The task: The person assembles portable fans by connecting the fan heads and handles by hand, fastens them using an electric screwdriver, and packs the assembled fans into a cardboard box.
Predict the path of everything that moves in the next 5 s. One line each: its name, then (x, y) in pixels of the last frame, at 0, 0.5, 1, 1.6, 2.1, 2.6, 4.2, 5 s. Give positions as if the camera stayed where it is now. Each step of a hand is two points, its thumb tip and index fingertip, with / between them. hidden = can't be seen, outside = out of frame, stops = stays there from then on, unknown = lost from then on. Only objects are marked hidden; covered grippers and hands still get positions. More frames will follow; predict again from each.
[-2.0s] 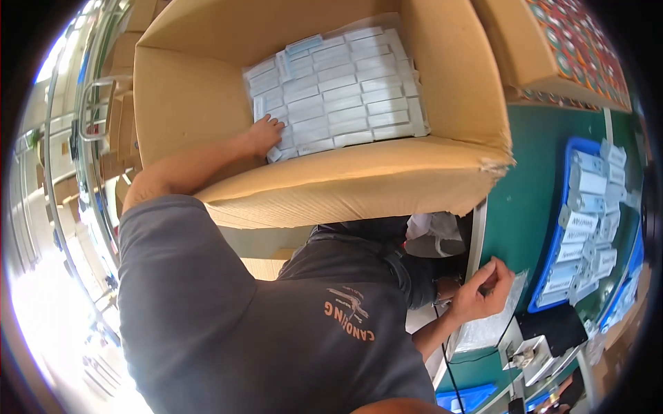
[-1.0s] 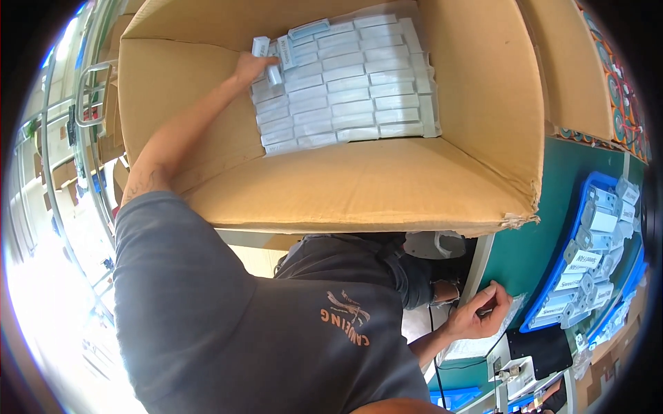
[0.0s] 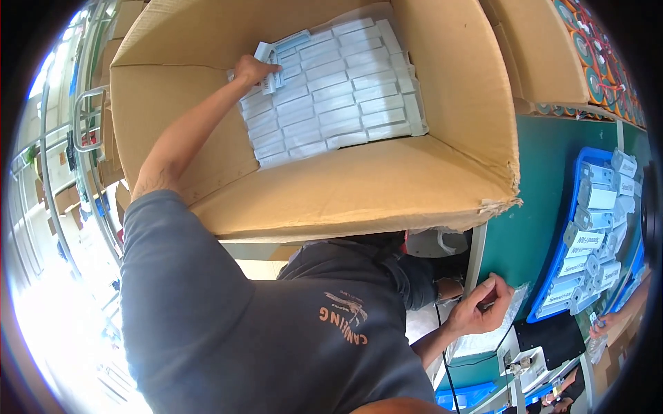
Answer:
bunch of light blue fan handles: (268, 67) (304, 51) hidden hidden (572, 249) (594, 196) (603, 253) (607, 252)
left hand: (279, 68)/(266, 72) (294, 69)/(304, 42) (497, 129)/(510, 131) outside (558, 303)/(585, 262) (586, 264)/(591, 224) (585, 289)/(597, 262) (558, 318)/(581, 309)
right hand: (493, 279)/(493, 275) (493, 287)/(492, 282) (477, 256)/(478, 266) (453, 231)/(464, 222) (479, 260)/(482, 258) (481, 264)/(482, 263) (479, 269)/(479, 267) (478, 271)/(481, 267)

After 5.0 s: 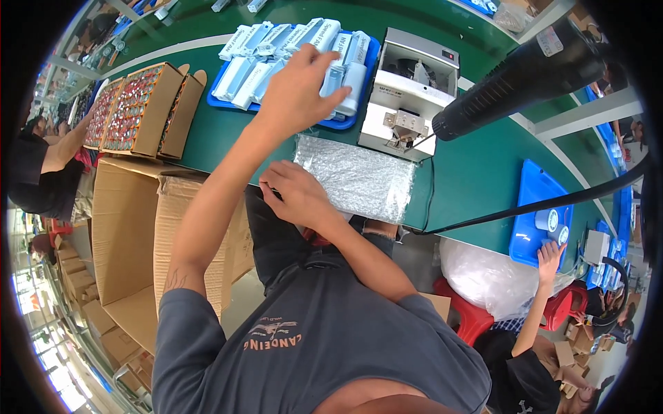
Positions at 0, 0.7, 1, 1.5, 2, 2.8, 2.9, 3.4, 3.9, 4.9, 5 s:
light blue fan handle: hidden (286, 83) (288, 81) (328, 96) (312, 92) (310, 109) (318, 119) (346, 151) (322, 163) (293, 131) (292, 131)
round light blue fan head: (559, 235) (559, 235) (559, 235) (559, 235) (557, 226) (553, 210) (536, 192) (478, 107) (452, 122) (346, 186) (340, 181)
round light blue fan head: (546, 219) (546, 219) (546, 219) (546, 219) (546, 219) (543, 222) (528, 216) (473, 187) (476, 178) stops
left hand: (347, 88)/(340, 59) (350, 110)/(357, 82) (304, 91)/(299, 63) (353, 100)/(340, 92) (336, 92)/(325, 90) (319, 130)/(332, 105) (331, 140)/(344, 117) (350, 151)/(368, 149) (329, 173)/(341, 153) (295, 131)/(307, 122) (293, 132)/(306, 121)
right hand: (266, 187)/(267, 183) (268, 187)/(266, 179) (262, 194)/(263, 191) (516, 322)/(509, 295) (538, 197)/(564, 205) (537, 210)/(550, 218) (517, 204)/(536, 204) (452, 189)/(482, 165) (466, 82)/(479, 60) (348, 204)/(372, 153) (343, 197)/(368, 148)

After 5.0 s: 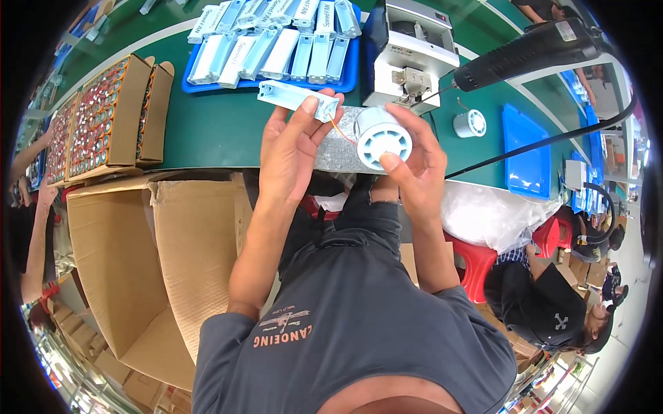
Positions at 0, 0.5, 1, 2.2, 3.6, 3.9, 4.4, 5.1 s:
light blue fan handle: (297, 100) (308, 96) (357, 91) (380, 103) (412, 131) (411, 128) (412, 129) (399, 122)
round light blue fan head: (381, 140) (395, 127) (415, 130) hidden (393, 143) (396, 142) (399, 145) (386, 148)
left hand: (309, 99)/(313, 88) (322, 98)/(321, 84) (389, 109)/(355, 76) (399, 129)/(381, 93) (393, 156)/(389, 118) (394, 152)/(389, 117) (392, 158)/(389, 117) (383, 150)/(381, 118)
right hand: (381, 157)/(393, 106) (391, 137)/(401, 106) (409, 141)/(407, 102) unknown

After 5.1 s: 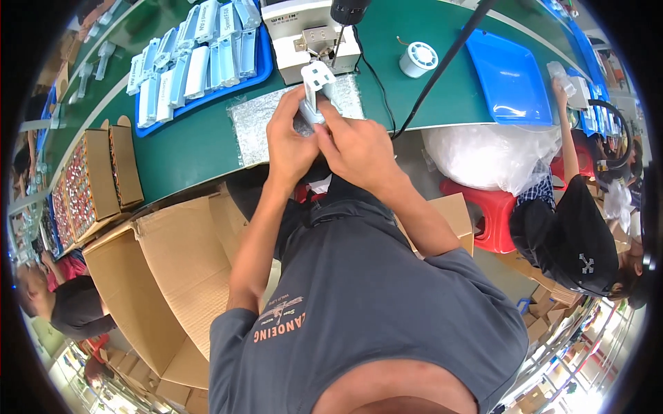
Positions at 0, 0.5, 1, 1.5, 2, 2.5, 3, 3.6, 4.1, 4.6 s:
light blue fan handle: (317, 88) (310, 86) (370, 121) (526, 94) outside outside outside outside hidden hidden
round light blue fan head: (309, 120) (323, 125) (312, 169) (512, 151) outside outside outside outside hidden hidden
round light blue fan head: (418, 59) (418, 59) (418, 59) (418, 59) (418, 59) (418, 59) (418, 59) (424, 157) (304, 105) (308, 106)
light blue fan handle: (247, 12) (247, 12) (247, 12) (247, 12) (247, 12) (247, 12) (247, 13) (199, 74) (232, 80) (230, 90)
left hand: (327, 120)/(313, 89) (333, 131)/(314, 95) (327, 157)/(341, 128) (307, 118)/(311, 105) (230, 86)/(227, 80) (212, 37)/(216, 22) (234, 3)/outside (206, 83)/(216, 65) (235, 81)/(258, 68) (279, 92)/(252, 68)
right hand: (323, 130)/(318, 104) (343, 115)/(347, 114) (397, 139)/(392, 96) (526, 68)/(512, 86) outside outside (450, 4)/outside (426, 184)/(433, 86) (316, 134)/(320, 68) (314, 130)/(319, 74)

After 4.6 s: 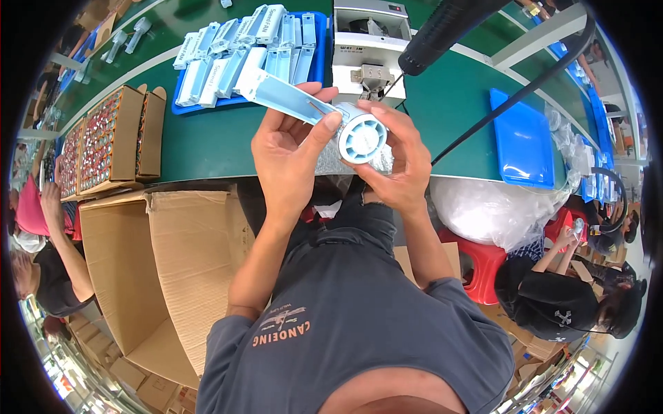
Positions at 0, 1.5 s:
light blue fan handle: (290, 99) (303, 119)
left hand: (339, 116)/(316, 86) (366, 150)/(331, 102)
right hand: (351, 157)/(373, 110) (354, 164)/(378, 126)

